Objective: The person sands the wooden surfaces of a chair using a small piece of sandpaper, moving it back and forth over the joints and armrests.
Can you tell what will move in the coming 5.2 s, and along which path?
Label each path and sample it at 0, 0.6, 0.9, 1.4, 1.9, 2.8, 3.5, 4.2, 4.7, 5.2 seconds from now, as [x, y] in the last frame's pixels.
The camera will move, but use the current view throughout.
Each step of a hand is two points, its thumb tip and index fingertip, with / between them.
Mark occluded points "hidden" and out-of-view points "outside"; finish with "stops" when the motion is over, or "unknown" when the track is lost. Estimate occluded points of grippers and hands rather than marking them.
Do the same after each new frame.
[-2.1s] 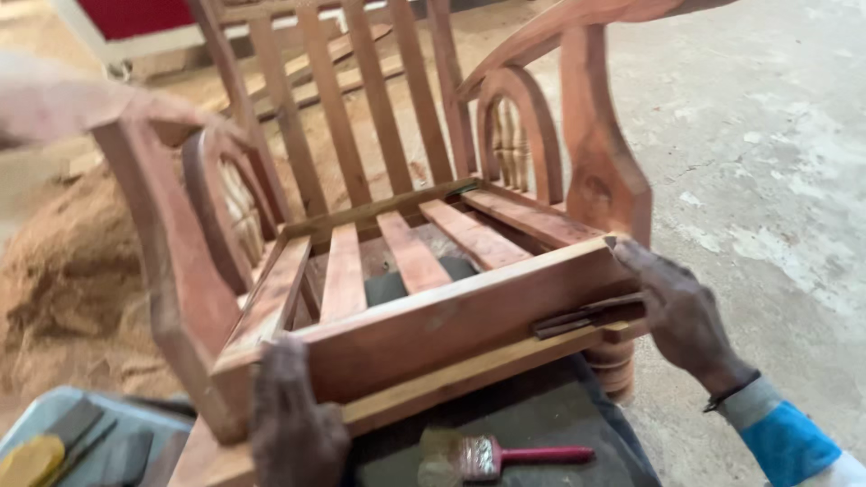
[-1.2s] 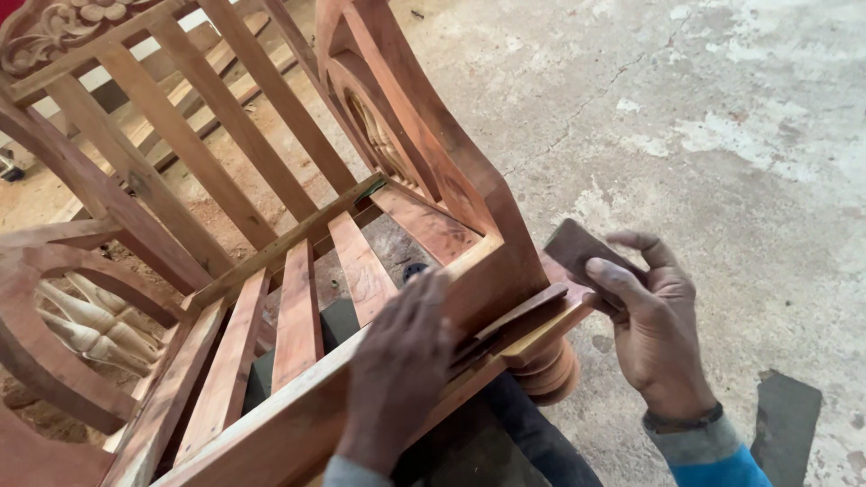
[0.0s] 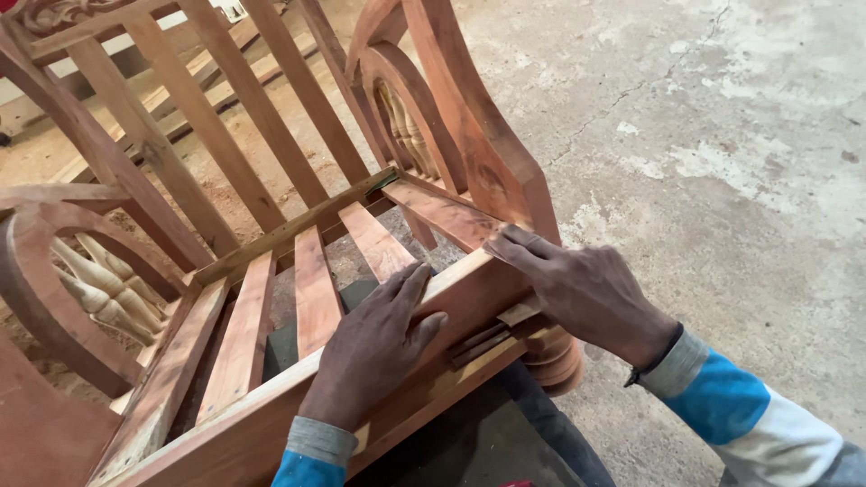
small folded brown sandpaper: [502, 241] [521, 242] [457, 277] [521, 249] [463, 288] [438, 299] [425, 305] [502, 261] [482, 272] [513, 251]
left hand: [442, 317]/[419, 265] [424, 361]/[372, 277] [419, 360]/[368, 278] [426, 359]/[372, 275] [423, 359]/[375, 279] [430, 357]/[377, 272] [422, 361]/[377, 273] [423, 364]/[374, 274] [430, 359]/[376, 269] [432, 356]/[378, 269]
right hand: [541, 272]/[516, 243] [514, 268]/[495, 235] [495, 292]/[456, 264] [533, 294]/[504, 247] [503, 326]/[482, 279] [488, 333]/[451, 295] [469, 345]/[440, 294] [510, 316]/[483, 264] [519, 301]/[490, 258] [502, 316]/[499, 261]

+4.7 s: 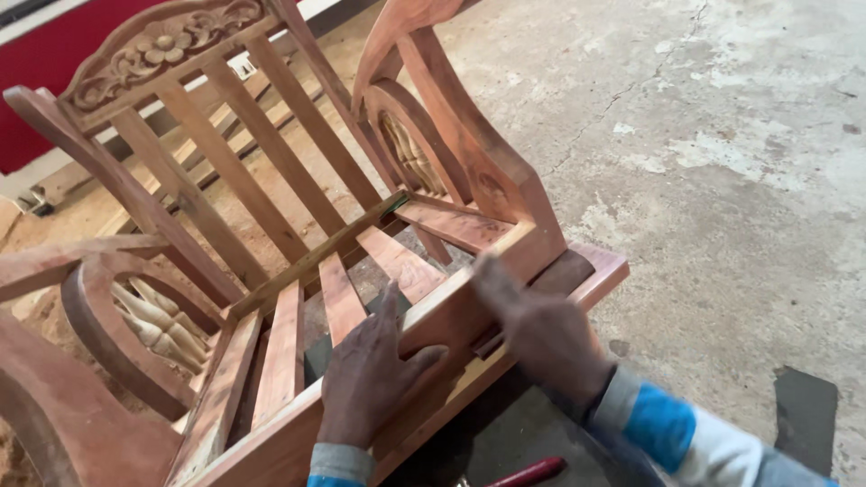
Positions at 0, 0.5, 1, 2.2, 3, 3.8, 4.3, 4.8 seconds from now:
small folded brown sandpaper: [484, 266] [512, 246] [506, 234] [546, 247] [662, 243] [517, 235] [513, 240] [500, 227]
left hand: [446, 352]/[388, 276] [448, 350]/[389, 276] [448, 352]/[391, 280] [482, 348]/[435, 269] [572, 261]/[554, 243] [446, 311]/[409, 279] [436, 314]/[395, 279] [433, 315]/[396, 290]
right hand: [522, 290]/[490, 253] [510, 307]/[501, 256] [532, 259]/[507, 228] [572, 277]/[528, 231] [665, 268]/[652, 225] [552, 266]/[526, 240] [510, 255]/[479, 209] [530, 243]/[494, 218]

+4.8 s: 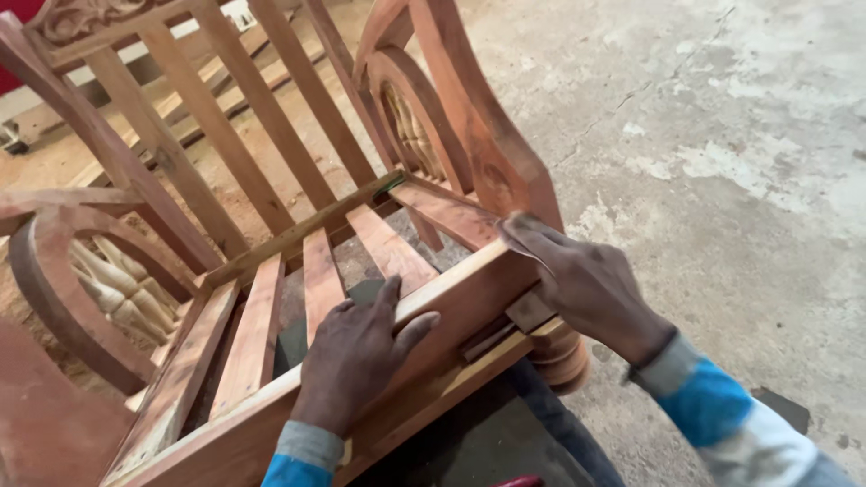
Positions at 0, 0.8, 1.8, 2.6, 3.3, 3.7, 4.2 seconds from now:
small folded brown sandpaper: [516, 241] [602, 243] [514, 241] [517, 246] [513, 246] [518, 251] [533, 263]
right hand: [545, 263]/[509, 230] [612, 239]/[601, 210] [564, 295]/[518, 239] [561, 280]/[520, 227] [561, 287]/[514, 235] [561, 288]/[518, 238] [557, 273]/[509, 226]

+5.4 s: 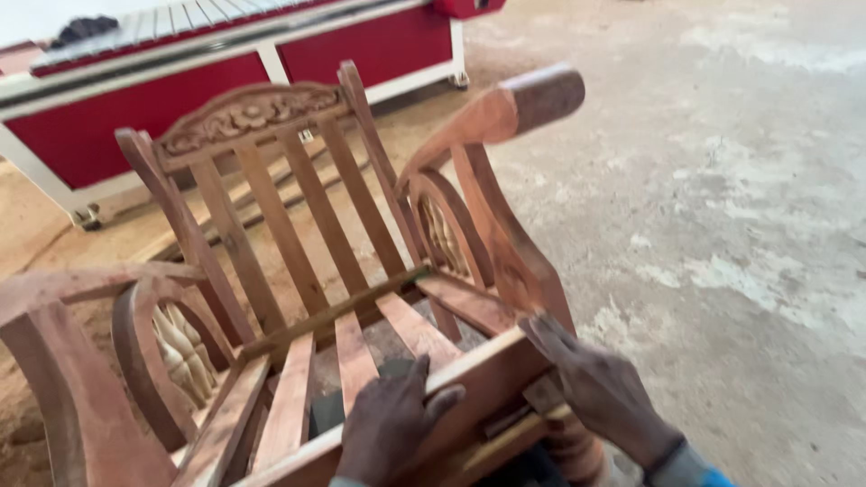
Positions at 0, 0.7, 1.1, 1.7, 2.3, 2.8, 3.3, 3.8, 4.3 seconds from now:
small folded brown sandpaper: [534, 331] [535, 332] [536, 332] [531, 329] [442, 370] [460, 369] [431, 389] [382, 410] [358, 427]
left hand: [457, 392]/[420, 358] [457, 393]/[418, 361] [459, 394]/[420, 362] [462, 394]/[424, 358] [467, 417]/[424, 352] [461, 430]/[419, 368] [412, 445]/[349, 379] [390, 454]/[344, 406] [375, 430]/[341, 394]
right hand: [559, 355]/[522, 306] [566, 357]/[535, 321] [572, 353]/[534, 312] [551, 366]/[522, 319] [487, 413]/[451, 365] [493, 412]/[477, 378] [476, 426]/[428, 383] [433, 465]/[393, 412] [422, 468]/[374, 428]

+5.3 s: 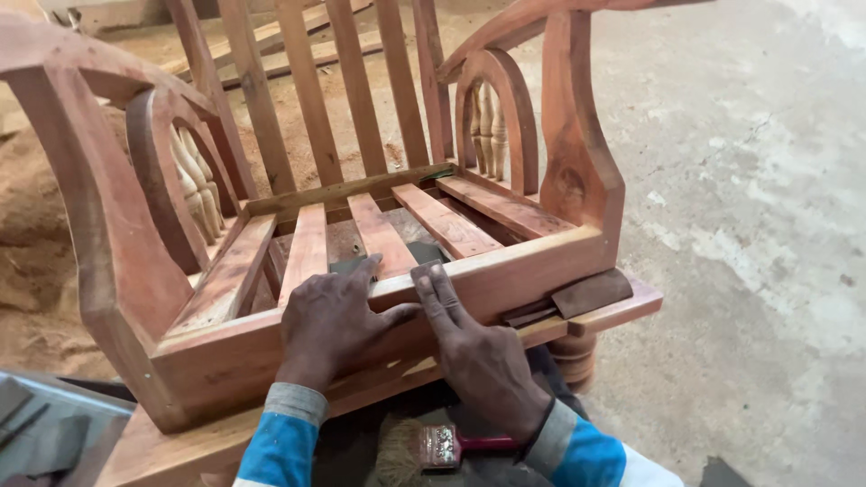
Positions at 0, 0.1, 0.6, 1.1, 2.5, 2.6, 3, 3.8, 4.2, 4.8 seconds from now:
small folded brown sandpaper: [426, 277] [454, 272] [565, 243] [576, 243] [284, 309] [282, 309] [390, 287] [256, 312] [438, 263] [464, 261]
left hand: [423, 315]/[375, 258] [424, 312]/[376, 264] [431, 314]/[386, 263] [423, 319]/[381, 274] [302, 363]/[221, 298] [306, 361]/[218, 297] [303, 360]/[219, 298] [289, 361]/[198, 303] stops
right hand: [464, 337]/[441, 280] [489, 336]/[465, 279] [579, 282]/[557, 238] [582, 282]/[567, 231] [337, 348]/[293, 302] [345, 349]/[302, 306] [398, 336]/[376, 272] [304, 352]/[271, 310] [434, 302]/[436, 285] [472, 305]/[457, 271]

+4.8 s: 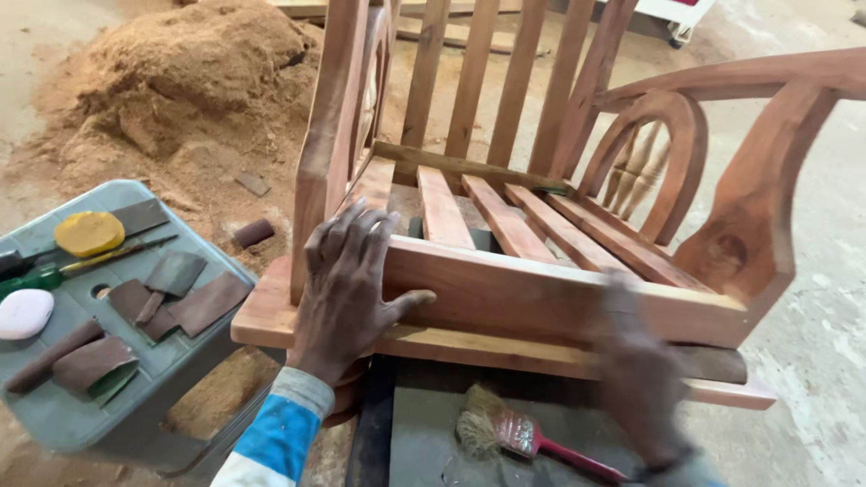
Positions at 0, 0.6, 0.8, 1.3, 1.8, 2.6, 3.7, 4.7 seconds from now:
small folded brown sandpaper: [616, 280] [642, 289] [433, 248] [564, 278] [692, 292] [828, 379] [606, 285] [679, 333]
left hand: [431, 300]/[388, 214] [432, 299]/[388, 214] [424, 302]/[388, 214] [432, 304]/[388, 220] [440, 299]/[403, 224] [727, 357]/[736, 299] [523, 291]/[517, 252] [680, 349]/[672, 316]
right hand: [603, 323]/[606, 286] [614, 325]/[619, 266] [460, 317]/[437, 253] [557, 324]/[560, 259] [695, 334]/[690, 284] [850, 399]/[839, 390] [619, 351]/[621, 288] [689, 347]/[677, 337]

